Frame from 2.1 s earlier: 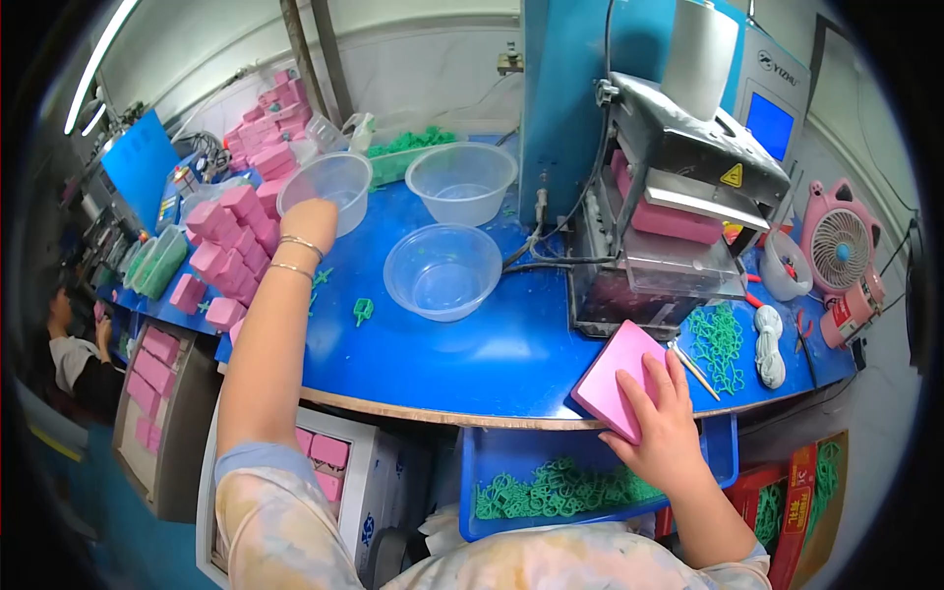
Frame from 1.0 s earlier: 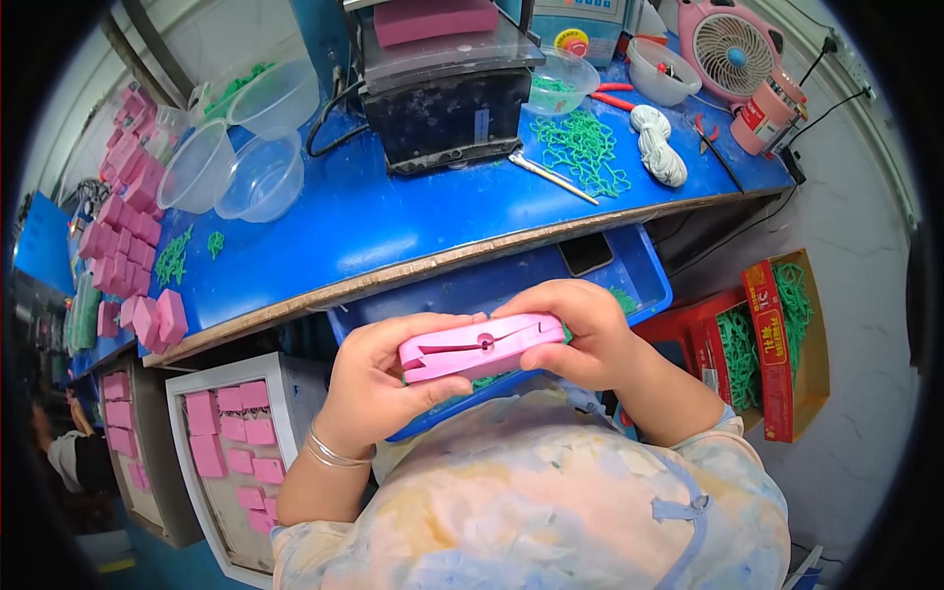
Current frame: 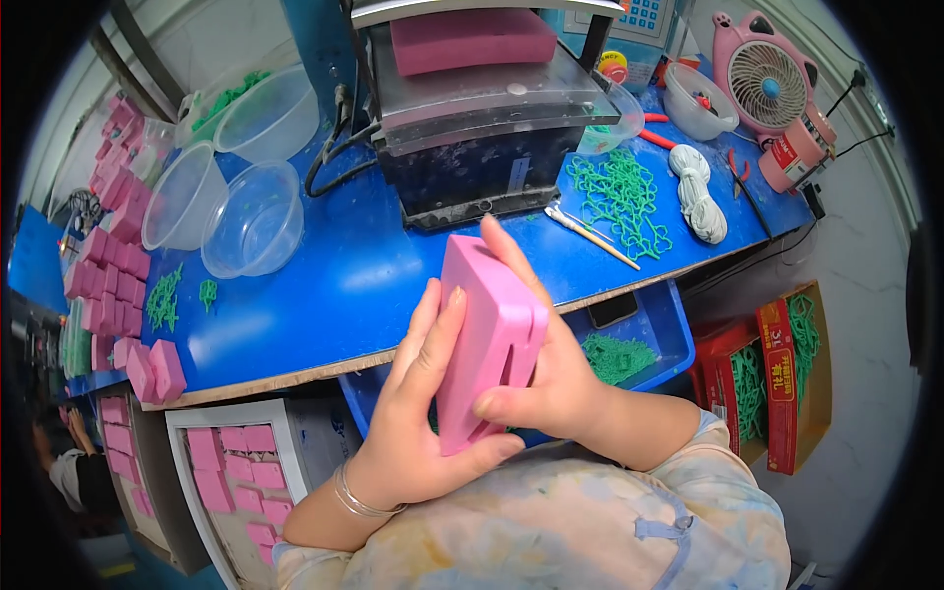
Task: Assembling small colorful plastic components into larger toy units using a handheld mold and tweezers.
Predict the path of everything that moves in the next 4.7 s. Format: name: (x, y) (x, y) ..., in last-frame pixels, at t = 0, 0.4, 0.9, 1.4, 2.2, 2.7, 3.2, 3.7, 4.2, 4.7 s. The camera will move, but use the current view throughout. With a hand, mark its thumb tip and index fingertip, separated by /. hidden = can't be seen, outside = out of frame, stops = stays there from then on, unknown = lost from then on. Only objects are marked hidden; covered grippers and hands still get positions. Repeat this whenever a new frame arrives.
large pink rubber mold: (487, 342) (440, 316) (413, 341) (460, 377) (483, 372) (484, 380) (489, 395) (500, 397) (511, 416) (401, 370)
left hand: (524, 448)/(459, 296) (313, 327)/(340, 283) (329, 342)/(340, 313) (317, 403)/(424, 361) (462, 401)/(430, 355) (457, 413)/(454, 355) (501, 468)/(436, 328) (485, 465)/(415, 335) (521, 467)/(490, 358) (456, 437)/(351, 324)
right hand: (466, 414)/(493, 222) (554, 328)/(473, 268) (463, 417)/(484, 259) (484, 406)/(471, 344) (500, 403)/(505, 340) (541, 340)/(500, 334) (520, 323)/(446, 322) (546, 414)/(498, 343) (472, 308)/(415, 355) (488, 312)/(439, 254)

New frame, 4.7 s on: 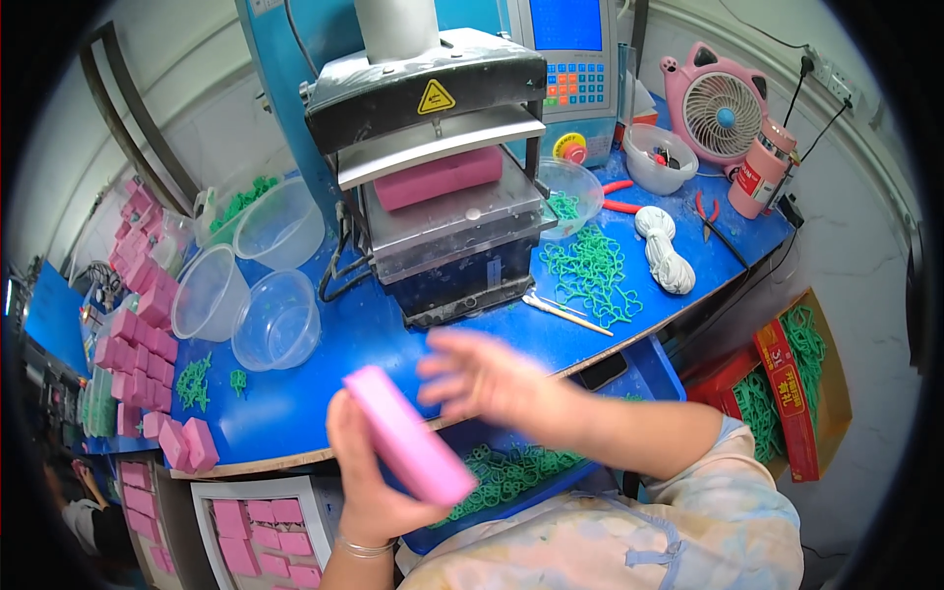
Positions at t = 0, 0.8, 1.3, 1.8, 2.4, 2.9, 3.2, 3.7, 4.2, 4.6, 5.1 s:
large pink rubber mold: (409, 438) (413, 449) (369, 385) (498, 446) (480, 460) (502, 348) (476, 231) (433, 173) (425, 216) (440, 203) (428, 176)
large pink rubber mold: (438, 178) (480, 399) (414, 373) (387, 379) (387, 379) (387, 379) (397, 382) (394, 383) (401, 382) (416, 379) (392, 474)
clear acrylic plate: (454, 221) (530, 456) (549, 432) (486, 387) (496, 412) (523, 446) (511, 313) (455, 203) (427, 243) (430, 236) (447, 204)
left hand: (460, 491)/(366, 403) (475, 500)/(371, 393) (399, 443)/(343, 354) (508, 475)/(541, 455) (489, 483)/(527, 475) (439, 418)/(366, 348) (441, 412)/(382, 355) (436, 417)/(386, 355) (420, 423)/(373, 356) (423, 428)/(381, 348) (452, 484)/(401, 434)
right hand: (469, 388)/(433, 344) (549, 469)/(504, 458) (627, 454)/(569, 422) (563, 494)/(533, 492) (547, 494)/(522, 497) (634, 440)/(549, 406) (633, 293)/(540, 256) (555, 188)/(517, 224) (486, 187)/(495, 245) (485, 185)/(479, 246) (531, 163)/(540, 214)

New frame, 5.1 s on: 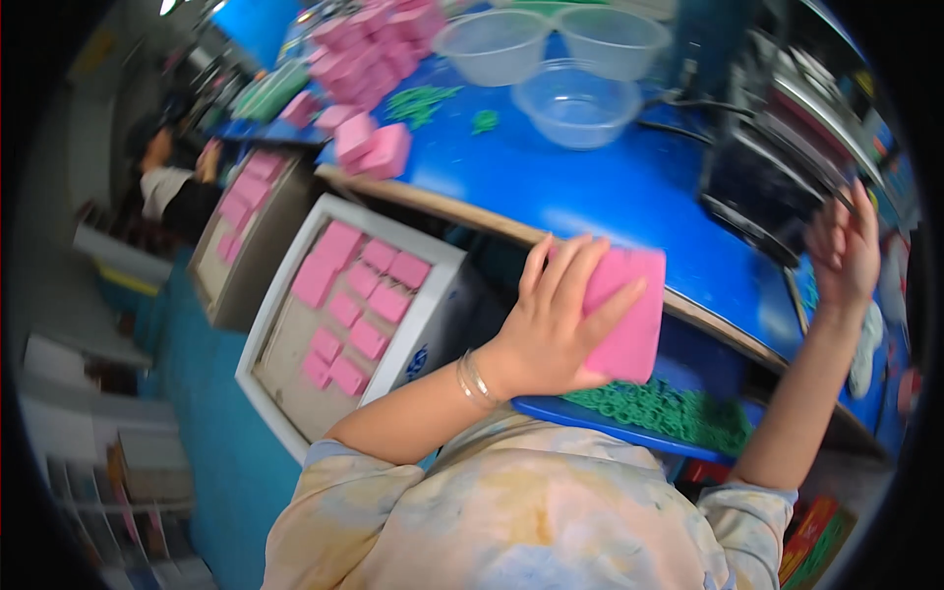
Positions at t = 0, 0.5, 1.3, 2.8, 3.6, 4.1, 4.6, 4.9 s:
large pink rubber mold: (617, 310) (281, 332) (298, 322) stops
small pink rubber mold: (409, 270) (409, 270) (407, 276) (717, 273) (701, 278) (689, 263) (707, 208) (723, 228)
green perforated molded piece: hidden hidden hidden hidden (715, 287) (737, 291) (752, 286) (720, 317)
pink and yellow mold insert: hidden hidden hidden hidden hidden (724, 312) (752, 307) (727, 325)
pink and yellow mold insert: hidden hidden hidden hidden hidden (739, 275) (737, 273) (703, 314)
left hand: (611, 366)/(637, 283) (306, 348)/(265, 321) (427, 290)/(402, 263) (705, 309)/(710, 245) (700, 294)/(711, 237) (691, 288)/(690, 228) (721, 324)/(715, 195) (697, 347)/(705, 299)
right hand: (856, 183)/(844, 224) (848, 207)/(848, 228) (844, 253)/(808, 276) (692, 304)/(727, 260) (691, 320)/(729, 259) (712, 324)/(739, 266) (786, 287)/(759, 242) (746, 315)/(737, 259)

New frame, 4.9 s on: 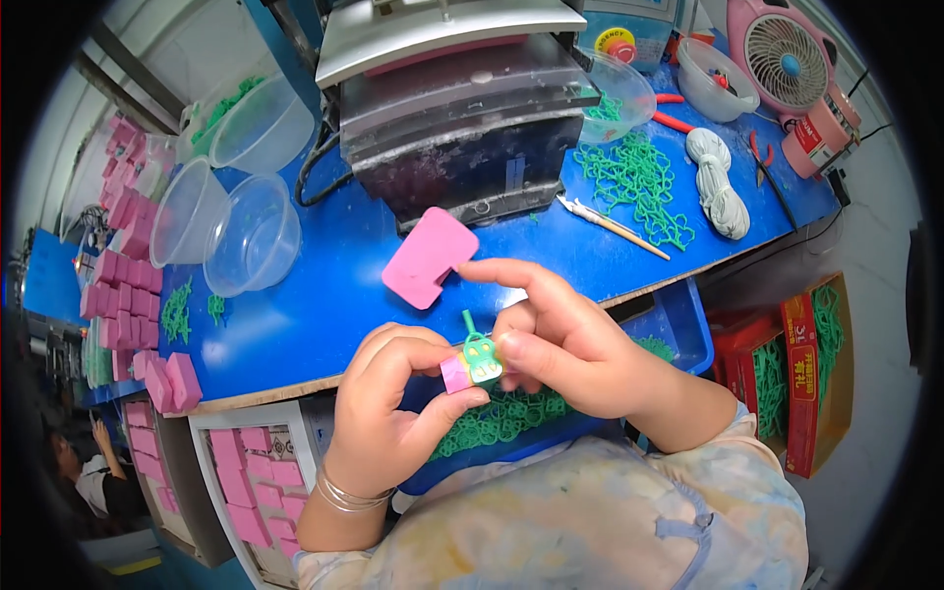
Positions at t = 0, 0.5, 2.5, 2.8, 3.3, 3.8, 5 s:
green perforated molded piece: (481, 358) (470, 409) (472, 406) (480, 417) (485, 417) (486, 416) (475, 404)
pink and yellow mold insert: (503, 350) (493, 394) (545, 270) stops
pink and yellow mold insert: (456, 373) (448, 421) (453, 414) (457, 428) (465, 429) (463, 428) hidden
left hand: (484, 395)/(449, 356) (500, 418)/(476, 376) (444, 415)/(473, 399) (456, 421)/(478, 424) (454, 420)/(453, 446) (451, 416)/(439, 453) (449, 428)/(464, 404)
right hand: (501, 346)/(468, 273) (477, 392)/(455, 340) (474, 439)/(462, 386) (481, 436)/(456, 409) (491, 441)/(464, 412) (497, 443)/(469, 414) (484, 426)/(445, 390)

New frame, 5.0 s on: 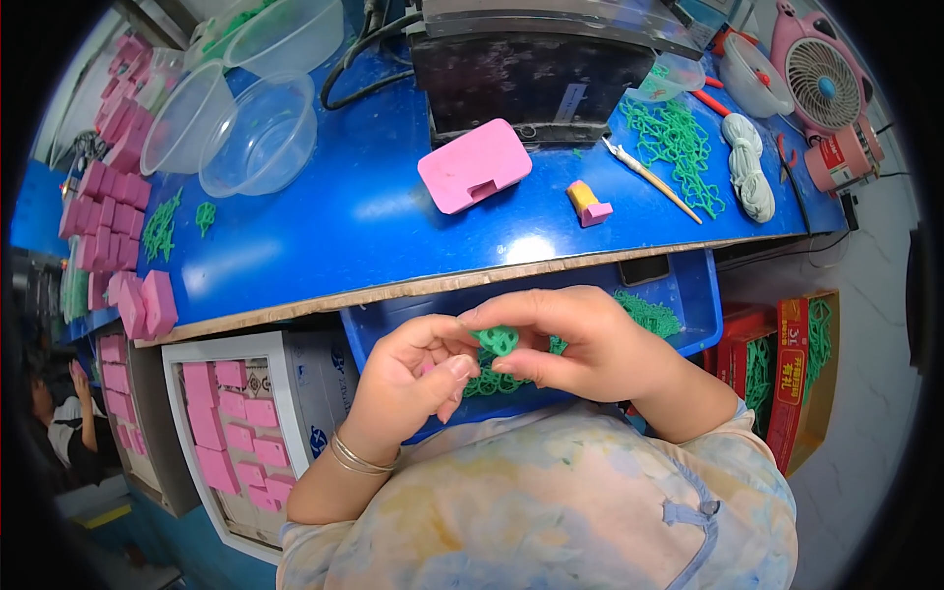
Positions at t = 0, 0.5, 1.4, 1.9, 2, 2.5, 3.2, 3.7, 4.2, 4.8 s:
small pink rubber mold: (474, 165) (474, 165) (474, 165) (474, 165) (474, 165) (474, 165) (474, 165) (492, 182) (443, 230) (487, 260)
green perforated molded piece: (496, 341) (452, 329) (258, 153) (260, 133) stops
pink and yellow mold insert: (588, 204) (588, 204) (588, 204) (535, 281) (473, 327) (477, 349) (516, 378) (605, 269) (483, 247) hidden
pink and yellow mold insert: hidden (440, 388) (418, 340) (404, 308) (422, 304) (437, 328) (503, 341) (607, 220) (485, 217) hidden
left hand: (461, 367)/(479, 342) (448, 338)/(449, 331) (229, 185)/(215, 154) (403, 313)/(367, 245) (425, 314)/(391, 246) (452, 348)/(429, 275) (490, 359)/(495, 275) (507, 208)/(487, 122) (433, 250)/(427, 173) (481, 264)/(449, 191)
right hand: (505, 366)/(470, 318) (492, 362)/(499, 355) (477, 357)/(488, 357) (532, 311)/(536, 271) (486, 360)/(490, 317) (476, 379)/(470, 314) (504, 394)/(504, 319) (559, 312)/(626, 174) (493, 276)/(490, 171) (519, 310)/(525, 184)

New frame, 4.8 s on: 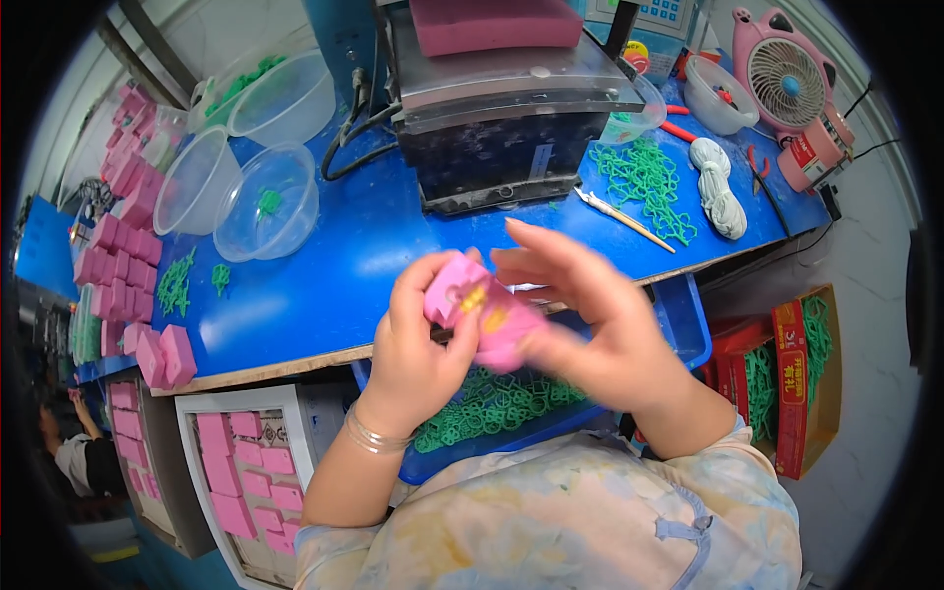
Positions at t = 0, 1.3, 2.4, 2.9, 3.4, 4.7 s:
large pink rubber mold: (494, 27) (494, 27) (494, 27) (574, 215) (310, 450) (233, 585)
clear acrylic plate: (513, 77) (513, 77) (513, 77) (542, 320) (397, 407) (463, 377)
small pink rubber mold: (479, 310) (488, 350) (412, 377) (328, 408) (328, 431) (437, 400)
left hand: (476, 313)/(444, 251) (513, 397)/(484, 309) (491, 427)/(390, 302) (474, 431)/(239, 311) (384, 452)/(298, 401) (456, 419)/(448, 410)
right hand: (509, 350)/(506, 242) (500, 376)/(521, 326) (553, 135)/(489, 155) (646, 346)/(566, 316) (509, 456)/(450, 392) (508, 445)/(461, 419)

